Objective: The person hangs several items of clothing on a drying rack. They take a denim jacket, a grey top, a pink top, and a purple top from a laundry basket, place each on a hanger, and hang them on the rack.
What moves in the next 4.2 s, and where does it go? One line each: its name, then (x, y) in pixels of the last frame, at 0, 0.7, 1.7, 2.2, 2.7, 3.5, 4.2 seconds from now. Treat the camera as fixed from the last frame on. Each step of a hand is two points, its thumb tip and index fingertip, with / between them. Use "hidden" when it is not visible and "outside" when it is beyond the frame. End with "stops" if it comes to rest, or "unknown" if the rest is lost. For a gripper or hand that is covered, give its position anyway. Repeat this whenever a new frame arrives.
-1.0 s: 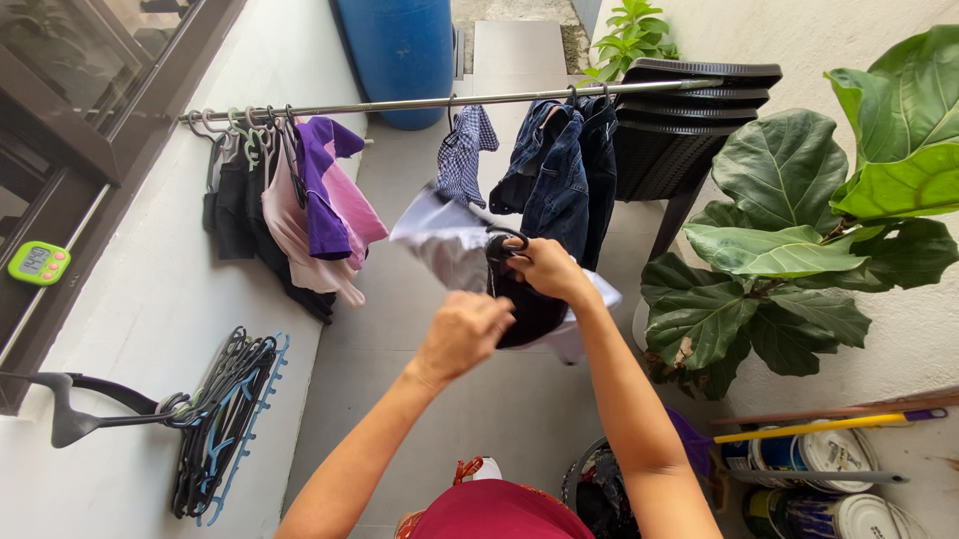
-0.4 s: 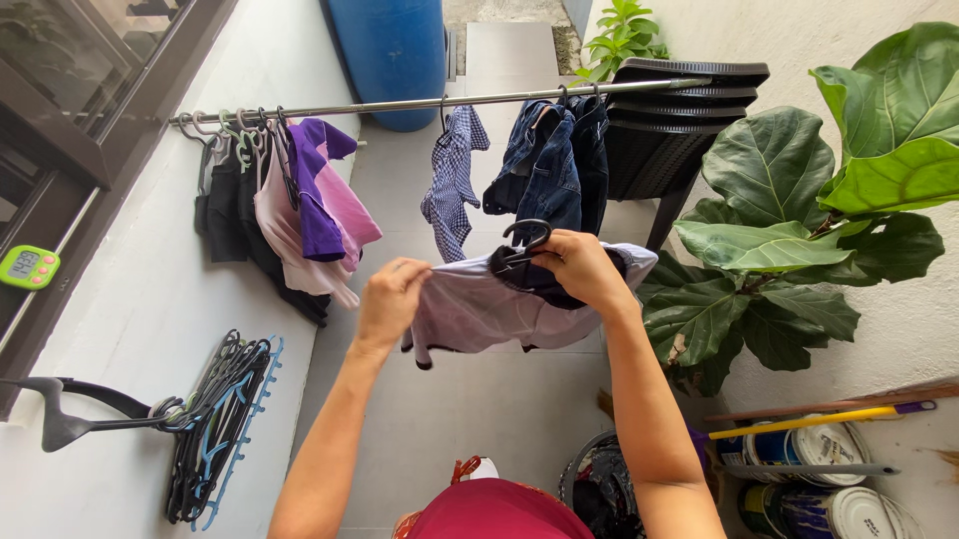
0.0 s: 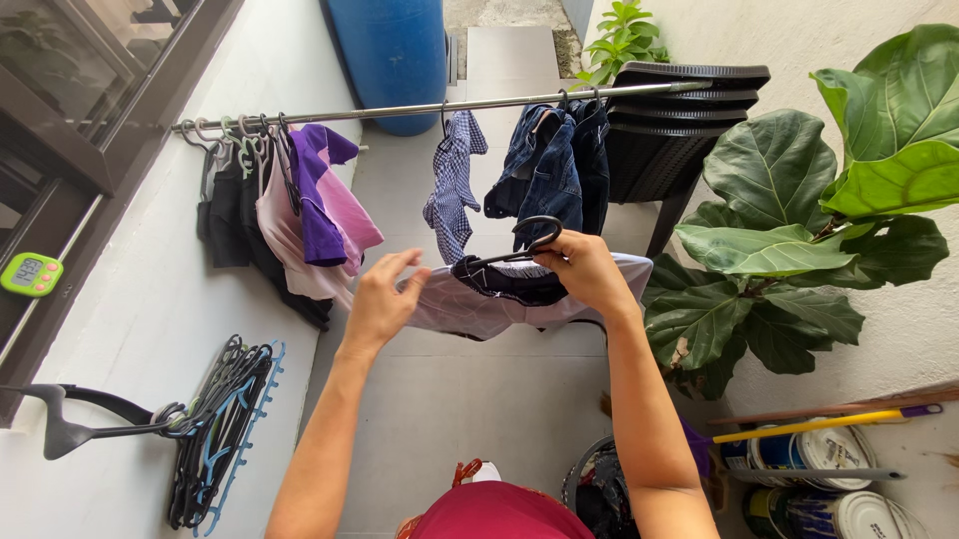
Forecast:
pale lilac shorts with black waistband: (506, 299) (510, 305) (514, 307) (548, 290) (529, 245) (505, 218) (508, 206)
black plastic hanger: (518, 253) (526, 250) (531, 248) (559, 229) (527, 151) (497, 128) (502, 113)
left hand: (426, 269)/(418, 253) (433, 261)/(429, 249) (444, 258)/(441, 241) (451, 229)/(450, 209) (455, 138)/(456, 124) (437, 91)/(440, 79) (452, 93)/(455, 84)
right hand: (537, 258)/(533, 245) (545, 254)/(543, 243) (588, 281)/(583, 269) (609, 271)/(610, 255) (549, 204)/(553, 193) (508, 169)/(515, 162) (524, 157)/(530, 152)

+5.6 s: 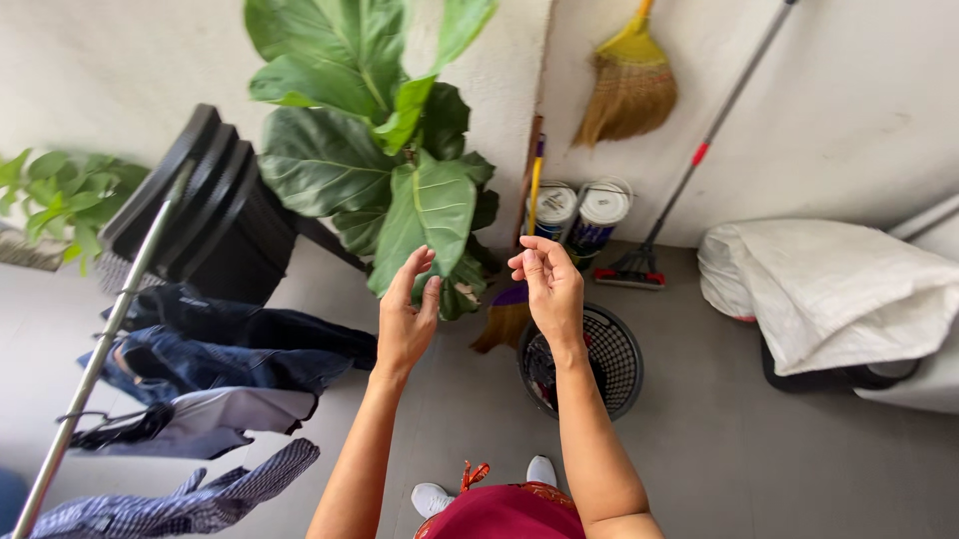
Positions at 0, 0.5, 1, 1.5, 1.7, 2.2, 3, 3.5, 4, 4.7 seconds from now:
dark patterned garment with grey inside: hidden (560, 353) (560, 353) (560, 353) (560, 353) (573, 358) (579, 352) (592, 315) (609, 341) (493, 389)
left hand: (438, 280)/(424, 246) (552, 283)/(540, 242) (610, 306)/(605, 270) (615, 307)/(607, 279) (610, 307)/(603, 282) (606, 316)/(600, 298) (609, 320)/(605, 303) (630, 337)/(626, 314) (621, 297)/(619, 296) (413, 414)/(415, 396)
right hand: (527, 252)/(521, 241) (660, 280)/(652, 267) (694, 308)/(687, 298) (657, 325)/(651, 322) (634, 333)/(629, 331) (582, 367)/(581, 362) (597, 352)/(599, 356) (622, 326)/(615, 319) (631, 297)/(637, 295) (556, 369)/(559, 356)

